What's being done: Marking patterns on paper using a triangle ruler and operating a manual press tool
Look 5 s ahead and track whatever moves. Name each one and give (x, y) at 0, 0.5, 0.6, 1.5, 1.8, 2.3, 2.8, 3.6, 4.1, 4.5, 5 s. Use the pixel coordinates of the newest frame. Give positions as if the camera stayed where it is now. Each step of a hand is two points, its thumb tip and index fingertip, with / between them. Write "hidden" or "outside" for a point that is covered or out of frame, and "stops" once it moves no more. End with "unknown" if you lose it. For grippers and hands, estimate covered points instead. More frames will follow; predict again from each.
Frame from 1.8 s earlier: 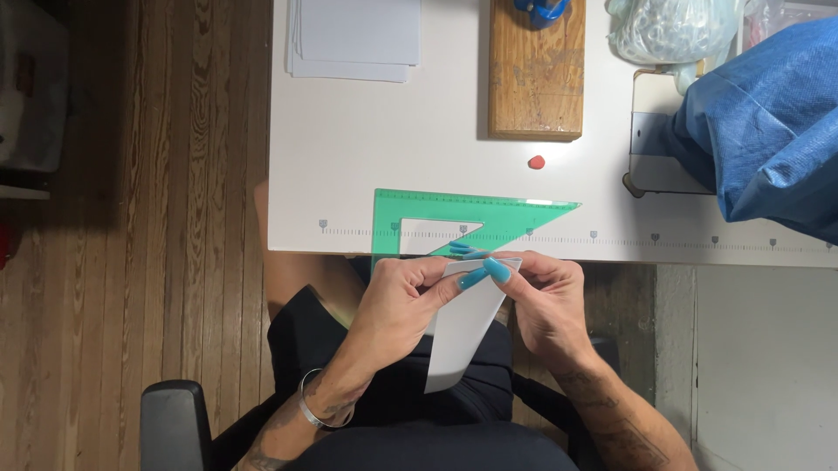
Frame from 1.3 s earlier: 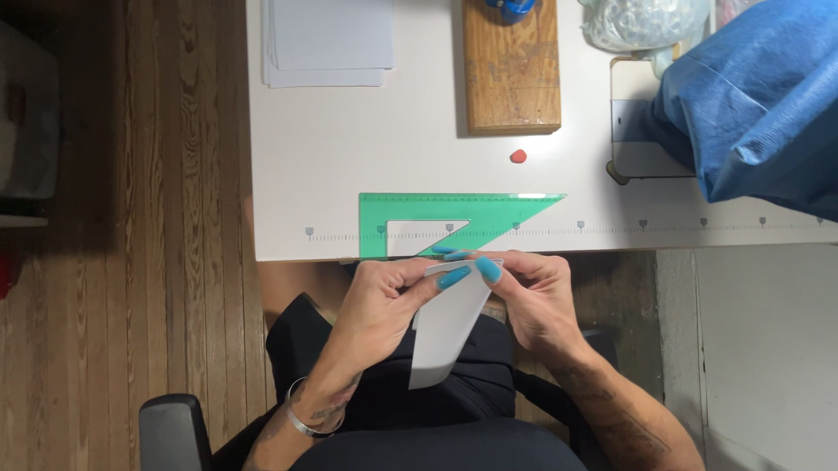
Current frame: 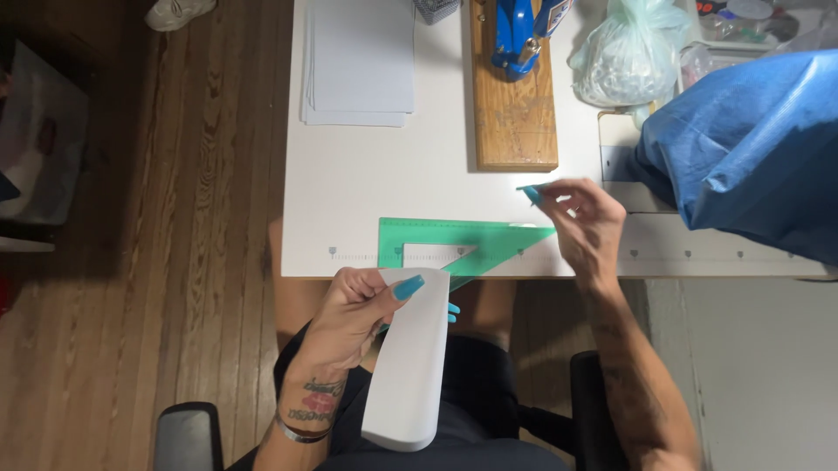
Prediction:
white paper sheet: (409, 358) (429, 357) (432, 356) (438, 357) (415, 334) (412, 275) (408, 259) (386, 183) (389, 187) (402, 190) (404, 237)
green triangle ruler: (440, 260) (440, 260) (440, 260) (440, 260) (440, 260) (440, 260) (440, 260) (440, 260) (440, 260) (488, 306) (556, 320)
small red chalk piece: (509, 230) (490, 285) (491, 282) hidden hidden (535, 185) stops
left hand: (422, 280)/(416, 299) (457, 278)/(456, 287) (467, 282)/(464, 290) (471, 280)/(473, 282) (418, 267)/(420, 271) (400, 248)/(390, 253) (431, 276)/(369, 317) (334, 204)/(335, 205) (363, 243)/(379, 210) (390, 248)/(396, 208) (365, 250)/(389, 239)
right hand: (529, 197)/(538, 190) (499, 287)/(537, 259) (499, 288)/(539, 263) (504, 261)/(545, 237) (525, 212)/(540, 192) (466, 290)/(507, 216) (413, 295)/(418, 250) (442, 163)/(420, 158) (470, 286)/(452, 235) (531, 297)/(507, 285) (595, 308)/(585, 295)

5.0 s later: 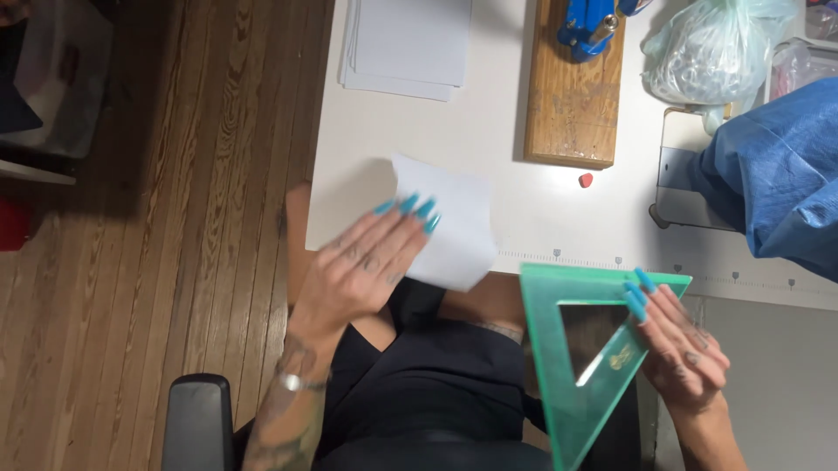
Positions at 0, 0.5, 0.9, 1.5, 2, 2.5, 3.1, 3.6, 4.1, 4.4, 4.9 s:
white paper sheet: (441, 225) (446, 153) (439, 144) stops
green triangle ruler: (592, 332) (513, 303) (482, 263) (491, 255) (490, 256) (490, 256) (498, 258) stops
left hand: (399, 236)/(428, 229) (402, 220)/(415, 176) (401, 213)/(422, 175) (473, 337)/(478, 262) (474, 323)/(481, 245) (447, 239)/(439, 182) (431, 230)/(432, 185) (446, 239)/(432, 184) stops
right hand: (641, 328)/(635, 314) (568, 302)/(556, 286) (518, 290)/(515, 253) (591, 184)/(617, 177) (584, 173)/(615, 169) (528, 289)/(511, 245) (529, 287)/(517, 241) (528, 288)/(514, 241) (531, 287)/(515, 241) (531, 286)/(515, 241) (539, 279)/(522, 228)

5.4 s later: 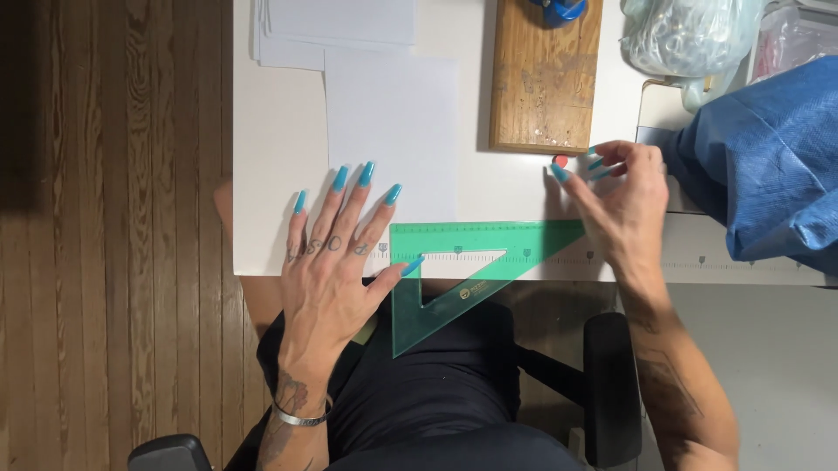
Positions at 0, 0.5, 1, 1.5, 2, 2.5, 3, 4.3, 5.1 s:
small red chalk piece: (560, 161) (578, 164) (526, 183) (474, 202) (422, 221) hidden hidden (419, 223) (423, 221)
left hand: (410, 258)/(390, 198) (409, 260)/(389, 201) (404, 261)/(386, 203) (402, 260)/(382, 202) (400, 270)/(375, 207) (397, 269)/(375, 213) (394, 258)/(378, 201) (395, 269)/(370, 210) (396, 272)/(368, 208)
right hand: (563, 171)/(602, 151) (577, 169)/(614, 158) (596, 178)/(627, 166) (453, 229)/(449, 223) (426, 222)/(447, 200) (469, 199)/(480, 179) (520, 212)/(521, 193) (419, 225)/(438, 241) (424, 227)/(427, 239)

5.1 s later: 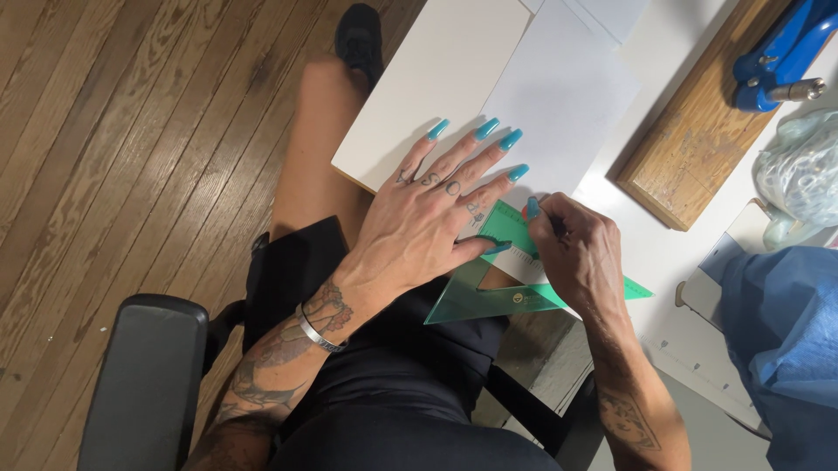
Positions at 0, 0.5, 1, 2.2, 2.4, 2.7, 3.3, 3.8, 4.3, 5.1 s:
green triangle ruler: (522, 271) (522, 271) (522, 271) (504, 262) stops
small red chalk piece: (526, 213) (524, 211) hidden (584, 247) (588, 255) (594, 251) (596, 247) (600, 245) (601, 243) (489, 191)
left hand: (493, 249)/(515, 176) (491, 248)/(514, 176) (506, 251)/(526, 176) (490, 298)/(505, 242) (504, 316)/(513, 244) (485, 312)/(516, 245) (485, 311)/(514, 246) (487, 309)/(514, 244) (486, 308)/(514, 244) (472, 313)/(493, 245)
right hand: (541, 221)/(535, 234) (539, 219)/(537, 235) (647, 229)/(621, 242) (604, 248)/(594, 242) (610, 254)/(598, 251) (619, 254)/(602, 248) (620, 250)/(604, 240) (619, 246)/(605, 238) (623, 246)/(609, 243) (499, 190)/(528, 219)

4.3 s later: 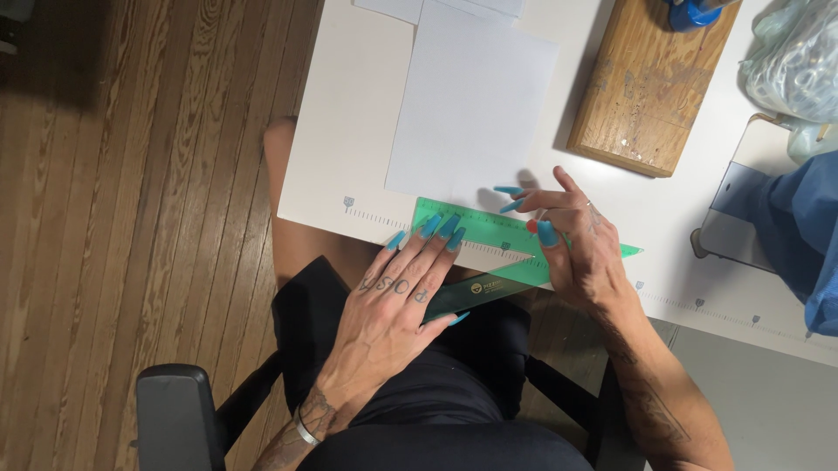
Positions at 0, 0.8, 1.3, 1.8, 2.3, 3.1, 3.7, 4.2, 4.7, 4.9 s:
green triangle ruler: (483, 260) (483, 260) (483, 260) (483, 260) (483, 260) (483, 260) (483, 260) (475, 270) (455, 280) (456, 243)
small red chalk piece: (532, 226) (414, 206) (413, 204) (411, 205) (412, 205) (414, 207) (418, 209) hidden hidden hidden
left hand: (458, 314)/(453, 249) (444, 322)/(434, 255) (440, 321)/(432, 256) (445, 323)/(435, 254) (444, 325)/(435, 256) (443, 325)/(436, 257) (442, 324)/(436, 258) (436, 326)/(441, 280) (444, 336)/(448, 317) (427, 254)/(450, 247)
right hand: (552, 224)/(542, 224) (423, 202)/(455, 222) (420, 201)/(448, 223) (419, 200)/(449, 223) (420, 201)/(451, 223) (420, 200)/(444, 225) (425, 201)/(449, 221) (611, 171)/(623, 209) (639, 278)/(632, 301) (619, 317)/(607, 340)

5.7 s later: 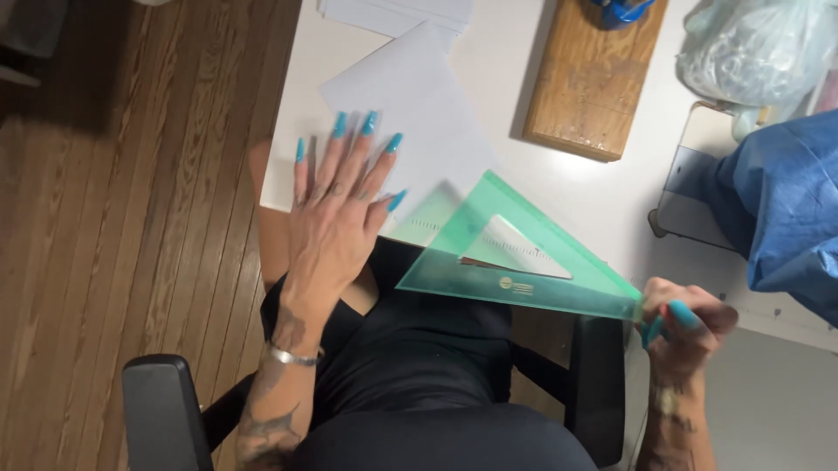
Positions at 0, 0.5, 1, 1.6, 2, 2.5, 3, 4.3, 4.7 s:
white paper sheet: (409, 128) (385, 140) (394, 158) (400, 163) stops
green triangle ruler: (508, 256) (481, 225) (483, 223) (492, 216) (487, 209) stops
left hand: (389, 202)/(390, 153) (377, 190)/(372, 140) (434, 209)/(433, 152) (444, 233)/(442, 170) (440, 228)/(433, 164) (436, 229)/(422, 165) (435, 233)/(430, 177) stops
right hand: (663, 308)/(669, 328) (624, 248)/(623, 270) (612, 223)/(609, 236) (564, 245)/(566, 257) (555, 237)/(560, 248) (554, 243)/(560, 253) (558, 241)/(564, 253) stops

